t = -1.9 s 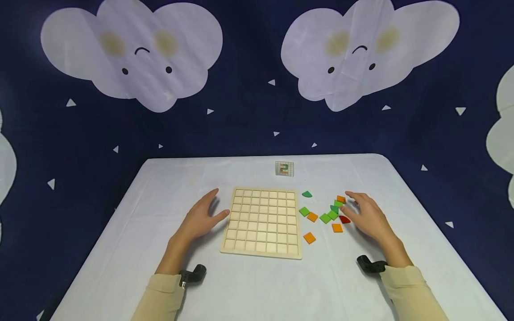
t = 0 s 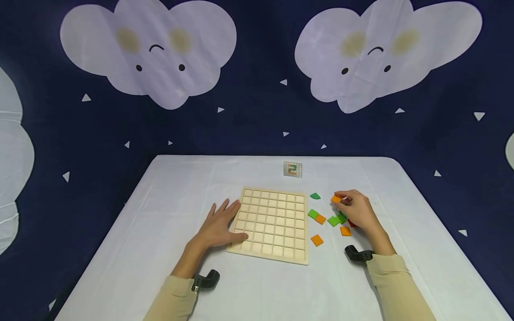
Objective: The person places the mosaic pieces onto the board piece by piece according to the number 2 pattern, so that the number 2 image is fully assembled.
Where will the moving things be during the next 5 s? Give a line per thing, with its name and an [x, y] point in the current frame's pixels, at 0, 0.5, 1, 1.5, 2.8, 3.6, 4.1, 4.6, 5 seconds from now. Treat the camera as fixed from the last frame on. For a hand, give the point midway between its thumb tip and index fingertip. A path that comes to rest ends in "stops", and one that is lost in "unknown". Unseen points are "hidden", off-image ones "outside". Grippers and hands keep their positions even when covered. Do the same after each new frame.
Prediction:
orange square tile: [337, 200] [320, 196] [308, 197] [297, 198] [270, 200] [264, 202] stops
right hand: [335, 199] [320, 196] [307, 196] [297, 197] [268, 199] [262, 202] [269, 200] [285, 199] [298, 200]

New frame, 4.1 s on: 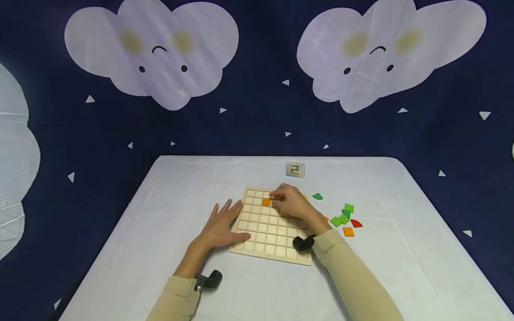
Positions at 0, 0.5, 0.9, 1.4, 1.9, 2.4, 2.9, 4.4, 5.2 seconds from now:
light green square tile: [314, 214] [314, 214] [314, 214] [315, 214] [316, 213] [316, 213] [314, 210] [283, 203] [274, 203]
right hand: [271, 200] [287, 199] [300, 200] [310, 206] [315, 214] [315, 215] [312, 211] [282, 204] [273, 204]

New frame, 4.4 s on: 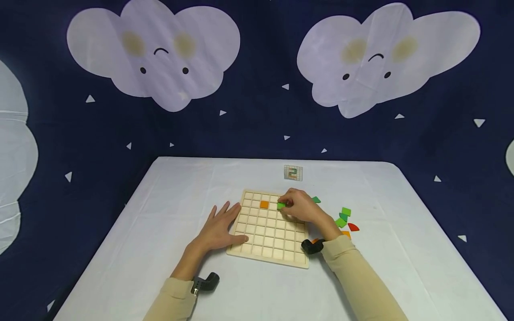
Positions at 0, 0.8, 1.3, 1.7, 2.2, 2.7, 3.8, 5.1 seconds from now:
right hand: [280, 206] [271, 207] [273, 206] [284, 203] [305, 197] [317, 200] [316, 202] [308, 204]

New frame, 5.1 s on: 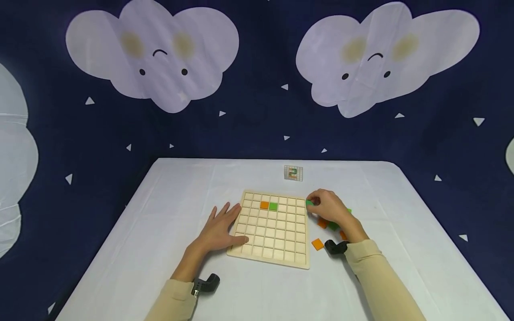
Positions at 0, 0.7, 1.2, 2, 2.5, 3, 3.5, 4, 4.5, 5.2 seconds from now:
dark green quarter-circle tile: [309, 203] [293, 204] [283, 207] stops
light green square tile: [333, 226] [333, 226] [333, 226] [333, 226] [333, 226] [333, 226] [334, 225] [334, 224] [324, 220] [299, 215]
right hand: [308, 204] [291, 205] [283, 208] [287, 206] [304, 206] [319, 213] [332, 225] [332, 225] [321, 222] [298, 218]

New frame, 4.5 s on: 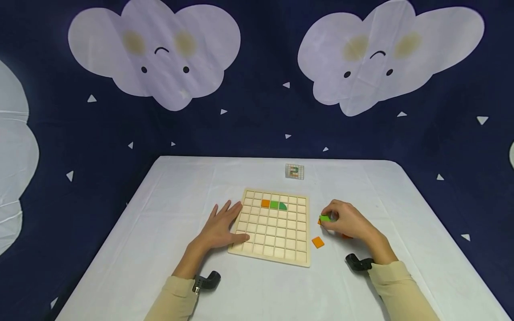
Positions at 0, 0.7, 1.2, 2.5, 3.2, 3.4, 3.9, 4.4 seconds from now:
light green square tile: [325, 218] [300, 214] [287, 212] [283, 214] stops
right hand: [322, 221] [299, 216] [285, 215] [292, 210] [339, 210] [347, 212] [349, 214] [341, 214]

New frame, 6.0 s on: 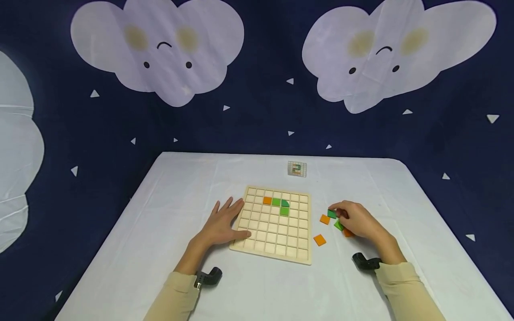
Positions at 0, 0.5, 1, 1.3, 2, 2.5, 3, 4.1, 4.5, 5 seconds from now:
dark green quarter-circle tile: [332, 214] [326, 213] [326, 215] [325, 217] [315, 215] [298, 217] [288, 219] [283, 221] stops
right hand: [335, 214] [327, 214] [326, 216] [325, 218] [313, 216] [297, 219] [286, 221] [284, 221] [284, 219] [307, 212]

